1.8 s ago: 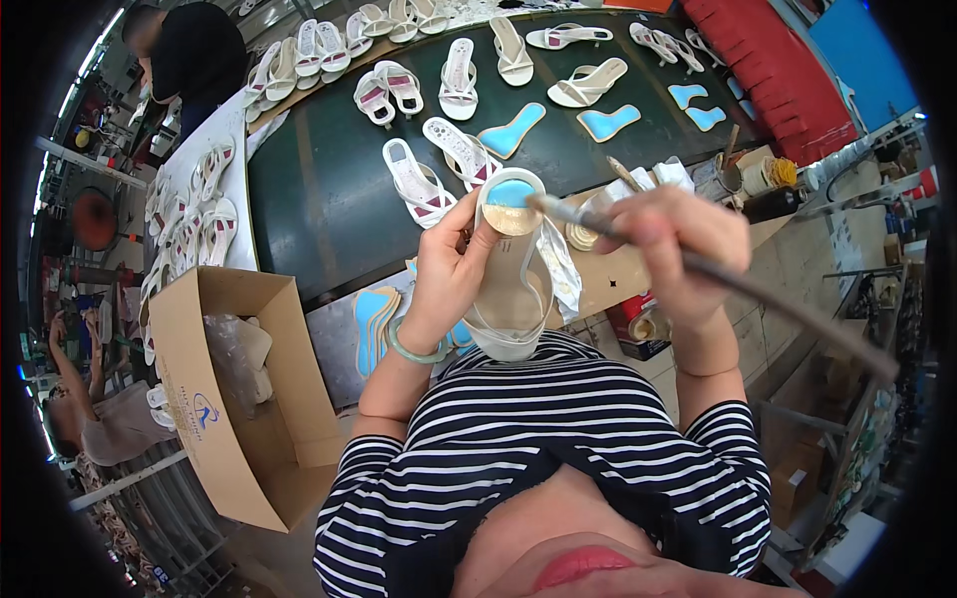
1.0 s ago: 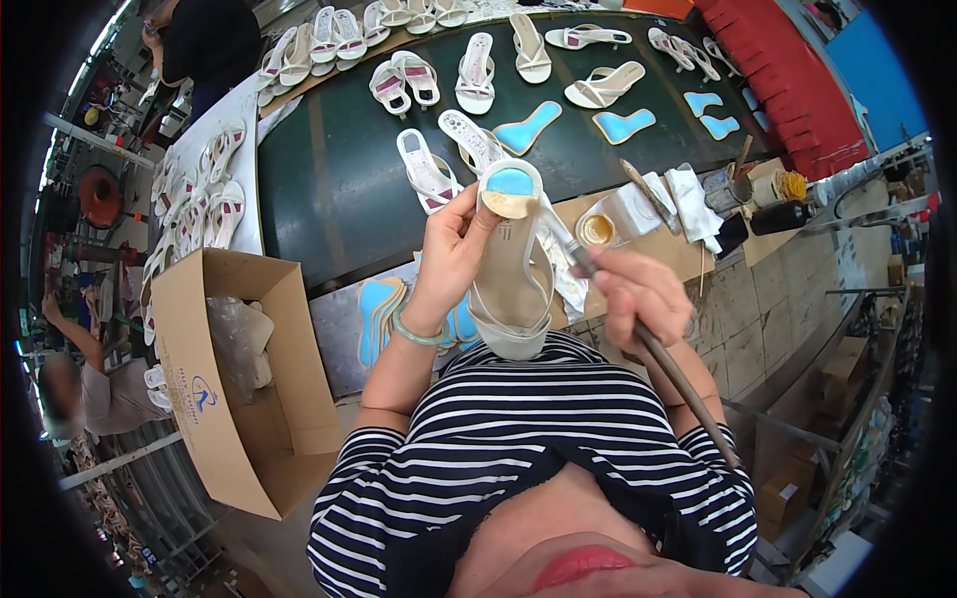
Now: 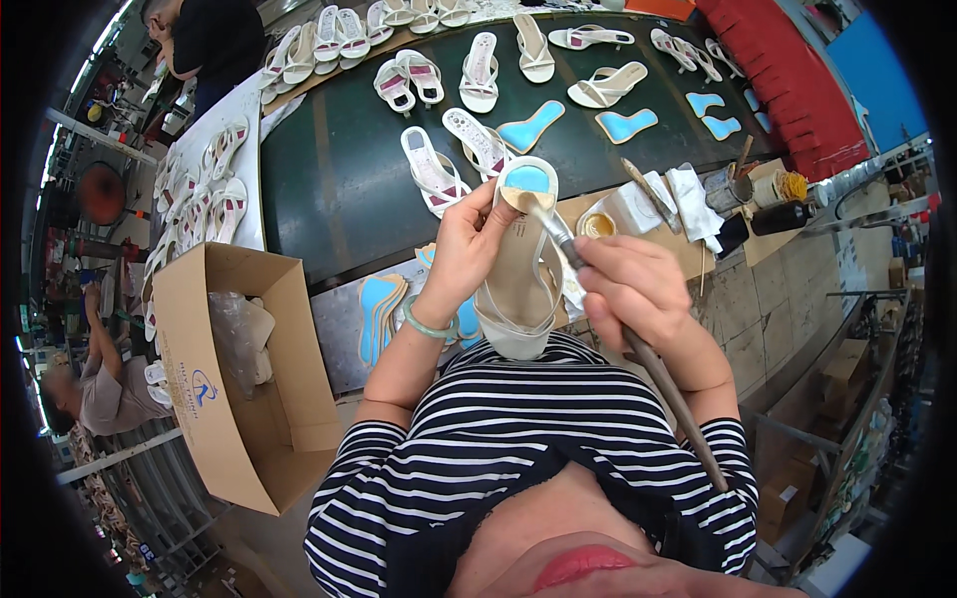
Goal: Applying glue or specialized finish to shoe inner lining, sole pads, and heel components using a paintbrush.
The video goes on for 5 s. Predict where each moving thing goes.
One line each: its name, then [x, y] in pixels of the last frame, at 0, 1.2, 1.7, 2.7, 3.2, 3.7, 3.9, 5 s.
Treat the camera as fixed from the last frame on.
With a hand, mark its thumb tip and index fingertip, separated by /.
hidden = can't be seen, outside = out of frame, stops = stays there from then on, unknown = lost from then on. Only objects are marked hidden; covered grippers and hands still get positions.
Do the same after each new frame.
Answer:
cream sandal with beige footbed: [519, 269] [604, 178] [691, 155] [686, 193] [677, 180] [695, 88] [694, 95] [686, 113]
long thin paintbrush: [621, 321] [770, 243] [823, 203] [825, 195] [852, 259] [824, 294] [815, 312] [810, 299]
left hand: [516, 198]/[528, 187] [575, 132]/[582, 125] [682, 130]/[680, 113] [695, 164]/[694, 148] [676, 133]/[680, 135] [679, 36]/[685, 38] [683, 57]/[687, 53] [670, 93]/[666, 86]
right hand: [588, 290]/[595, 276] [807, 255]/[776, 250] [854, 214]/[815, 183] [872, 245]/[848, 216] [874, 301]/[861, 279] [849, 310]/[827, 285] [838, 323]/[817, 300] [835, 307]/[814, 287]

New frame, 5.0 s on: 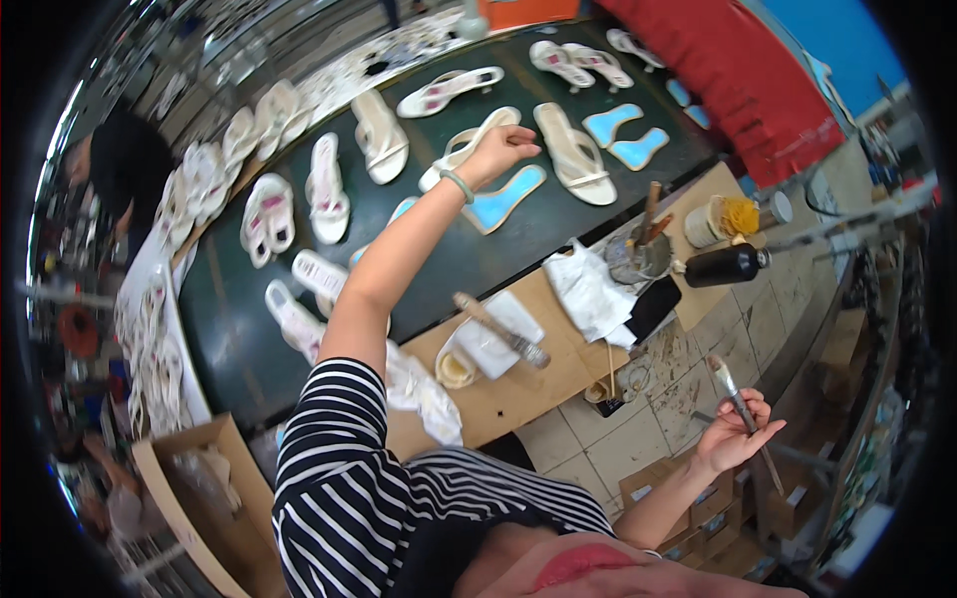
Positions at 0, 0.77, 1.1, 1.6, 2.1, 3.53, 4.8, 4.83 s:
long thin paintbrush: [746, 419] [517, 443] [550, 500] [535, 494] [501, 466] [556, 319] [502, 343] [499, 348]
white sandal with purple patch: [295, 318] [295, 318] [295, 318] [295, 318] [311, 335] [215, 380] stops
white sandal with purple patch: [323, 280] [323, 280] [323, 280] [342, 304] [338, 313] [212, 353] stops
left hand: [537, 150]/[535, 138] [300, 375]/[290, 370] [326, 310]/[334, 273] [339, 284]/[355, 256] [309, 298]/[326, 276] [265, 380]/[272, 386] [352, 432]/[324, 402] [351, 432]/[325, 403]
right hand: [784, 424]/[752, 405] [525, 436]/[508, 424] [546, 485]/[532, 469] [536, 483]/[526, 470] [499, 452]/[491, 441] [529, 321]/[536, 311] [476, 354]/[485, 349] [475, 355]/[485, 352]

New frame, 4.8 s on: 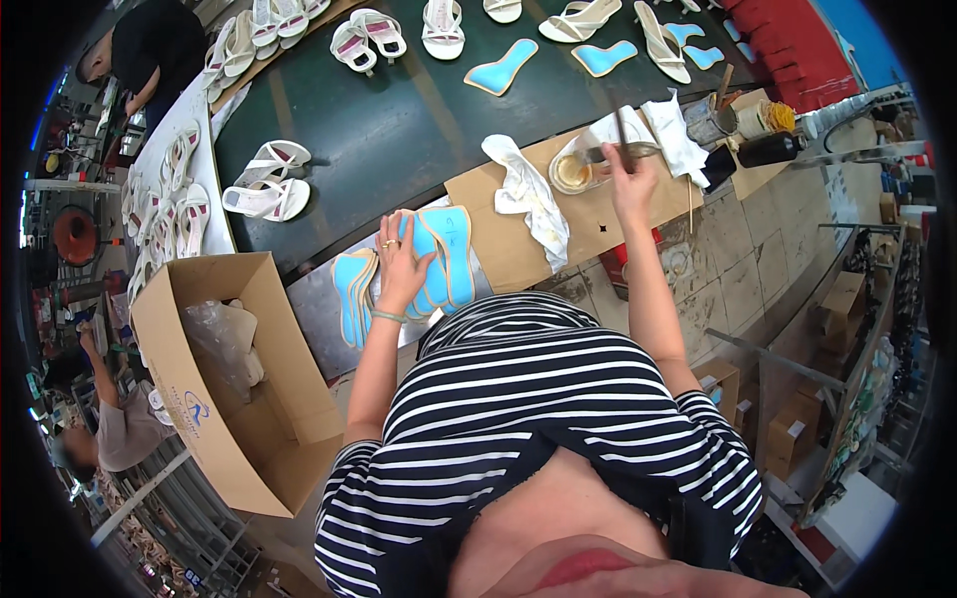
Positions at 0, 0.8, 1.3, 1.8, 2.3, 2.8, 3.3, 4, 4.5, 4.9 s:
long thin paintbrush: [624, 144] [667, 166] [630, 116] [592, 65] [560, 72] [540, 106] [578, 151] [596, 122] [539, 129] [583, 78]
wide wooden-handled brush: [618, 152] [630, 139] [561, 133] [564, 87] [547, 81] [526, 107] [547, 156] [622, 98] [523, 139] [561, 90]
blue insole pad: [425, 257] [393, 261] [454, 185] [483, 216] [477, 203] [457, 184] [449, 187] [442, 194] [453, 197] [460, 207]
left hand: [434, 252]/[412, 213] [382, 276]/[366, 239] [457, 208]/[438, 147] [476, 229]/[486, 171] [469, 220]/[474, 161] [460, 196]/[443, 145] [454, 197]/[432, 151] [443, 191]/[432, 157] [455, 209]/[443, 157] [462, 221]/[453, 163]
right hand: [604, 147]/[607, 150] [657, 128]/[639, 129] [536, 134]/[545, 119] [534, 92]/[543, 90] [513, 87]/[524, 81] [509, 106]/[515, 107] [539, 139]/[547, 136] [587, 92]/[593, 86] [516, 165]/[514, 144] [539, 117]/[540, 97]

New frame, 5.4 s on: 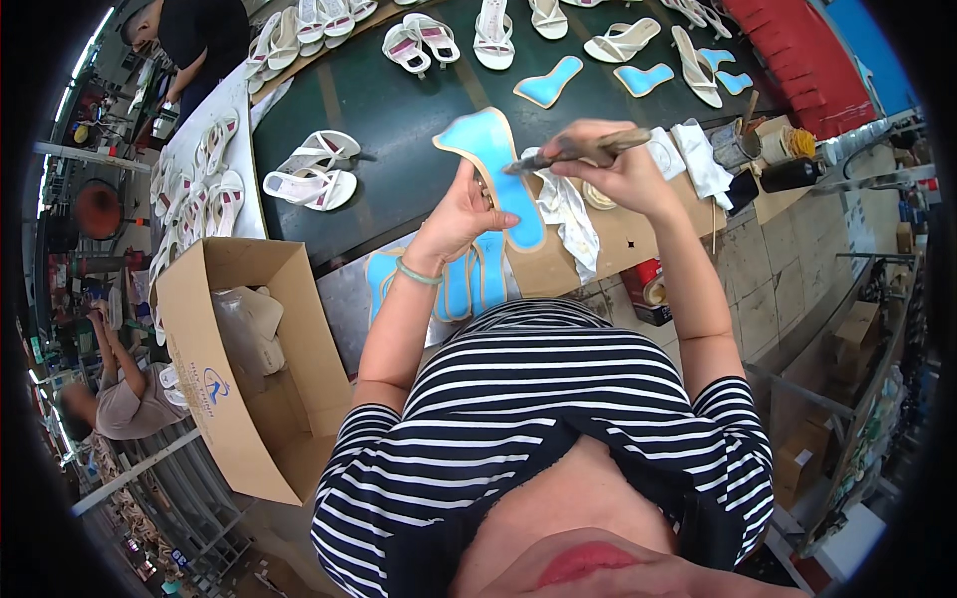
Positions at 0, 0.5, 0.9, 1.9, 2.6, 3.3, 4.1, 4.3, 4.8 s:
long thin paintbrush: [576, 152] [590, 265] [570, 136] [605, 177] [624, 120] [588, 118] [527, 186] [512, 175] [619, 240]
wide wooden-handled brush: [580, 154] [567, 230] [578, 144] [621, 191] [577, 141] [607, 96] [546, 175] [545, 160] [618, 213]
blue insole pad: [498, 172] [462, 154] [514, 188] [448, 199] [514, 214] [509, 210] [503, 186] [499, 189] [485, 178]
left hand: [517, 220]/[491, 139] [488, 168]/[449, 133] [517, 231]/[522, 163] [434, 184]/[421, 151] [505, 192]/[497, 166] [494, 181]/[500, 165] [491, 164]/[501, 158] [500, 195]/[497, 156] [475, 199]/[484, 145]
right hand: [560, 169]/[558, 151] [556, 231]/[559, 219] [560, 162]/[564, 144] [620, 194]/[624, 190] [562, 136]/[568, 128] [574, 113]/[575, 100] [543, 196]/[530, 182] [537, 174]/[525, 159] [599, 233]/[583, 222]

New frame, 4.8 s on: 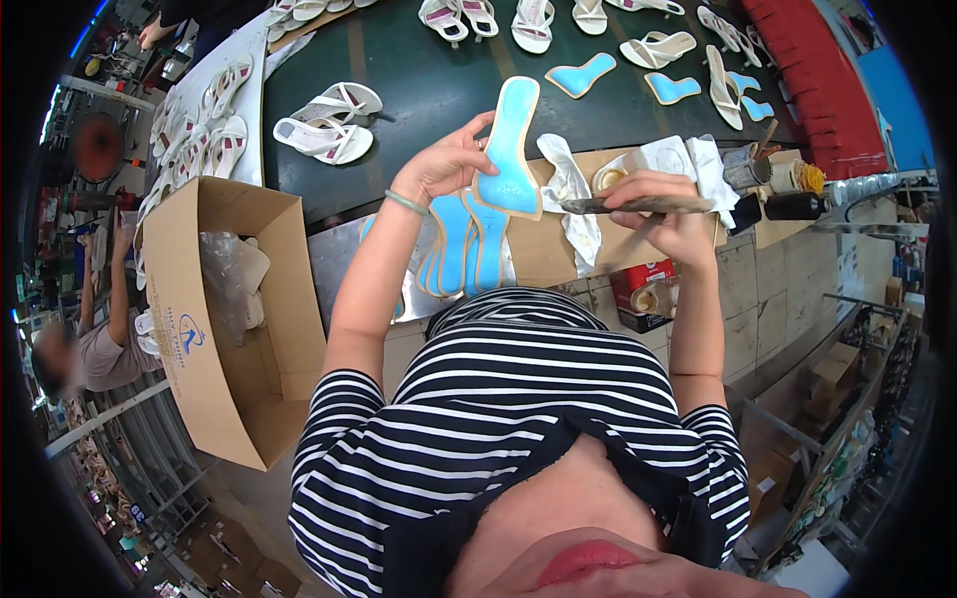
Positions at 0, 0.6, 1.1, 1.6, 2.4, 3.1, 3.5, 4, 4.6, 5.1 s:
long thin paintbrush: [636, 232] [643, 231] [604, 156] [593, 128] [727, 186] [636, 174] [652, 155] [715, 148] [655, 93] [668, 100]
wide wooden-handled brush: [639, 205] [644, 214] [601, 157] [600, 138] [674, 186] [646, 190] [654, 176] [653, 151] [628, 115] [639, 122]
blue insole pad: [508, 149] [519, 149] [550, 165] [530, 171] [480, 75] [494, 81] stops
blue insole pad: [378, 244] [378, 244] [378, 244] [378, 244] [370, 250] [366, 253] [339, 236] [490, 186] [534, 208] [525, 186]
left hand: [493, 171]/[508, 119] [501, 165]/[519, 118] [525, 194]/[550, 136] [511, 193]/[532, 148] [459, 85]/[471, 59] [372, 253]/[353, 250] [348, 227]/[339, 214] [497, 187]/[502, 157] [536, 211]/[553, 174] [526, 185]/[536, 154]
right hand: [616, 222]/[603, 207] [616, 226]/[613, 212] [580, 169]/[585, 154] [585, 143]/[587, 134] [674, 187]/[677, 179] [630, 188]/[640, 185] [632, 172]/[637, 171] [651, 148]/[654, 141] [596, 115]/[604, 116] [610, 115]/[613, 118]

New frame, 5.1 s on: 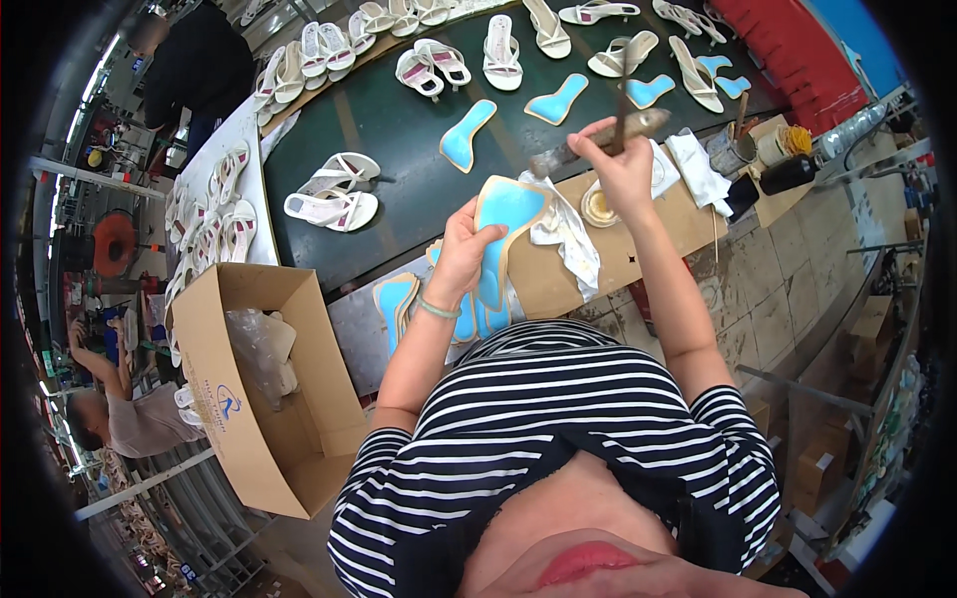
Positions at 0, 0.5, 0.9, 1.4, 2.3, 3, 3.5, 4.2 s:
long thin paintbrush: [621, 112] [637, 143] [662, 191] [669, 147] [557, 147] [613, 138] [508, 177] [557, 246]
wide wooden-handled brush: [598, 142] [629, 155] [595, 193] [643, 146] [553, 144] [577, 175] [531, 167] [546, 232]
blue insole pad: [501, 232] [499, 225] [496, 222] [491, 225] [478, 224] [459, 222] [467, 215] [429, 193]
left hand: [508, 229]/[512, 196] [492, 220]/[492, 184] [490, 222]/[490, 186] [493, 217]/[490, 190] [482, 215]/[476, 186] [461, 218]/[464, 191] [490, 246]/[478, 193] [460, 202]/[429, 172]
right hand: [570, 144]/[574, 145] [588, 154]/[595, 154] [590, 179]/[596, 178] [619, 149]/[625, 132] [537, 158]/[537, 151] [560, 184]/[559, 177] [514, 187]/[506, 171] [527, 241]/[524, 225]

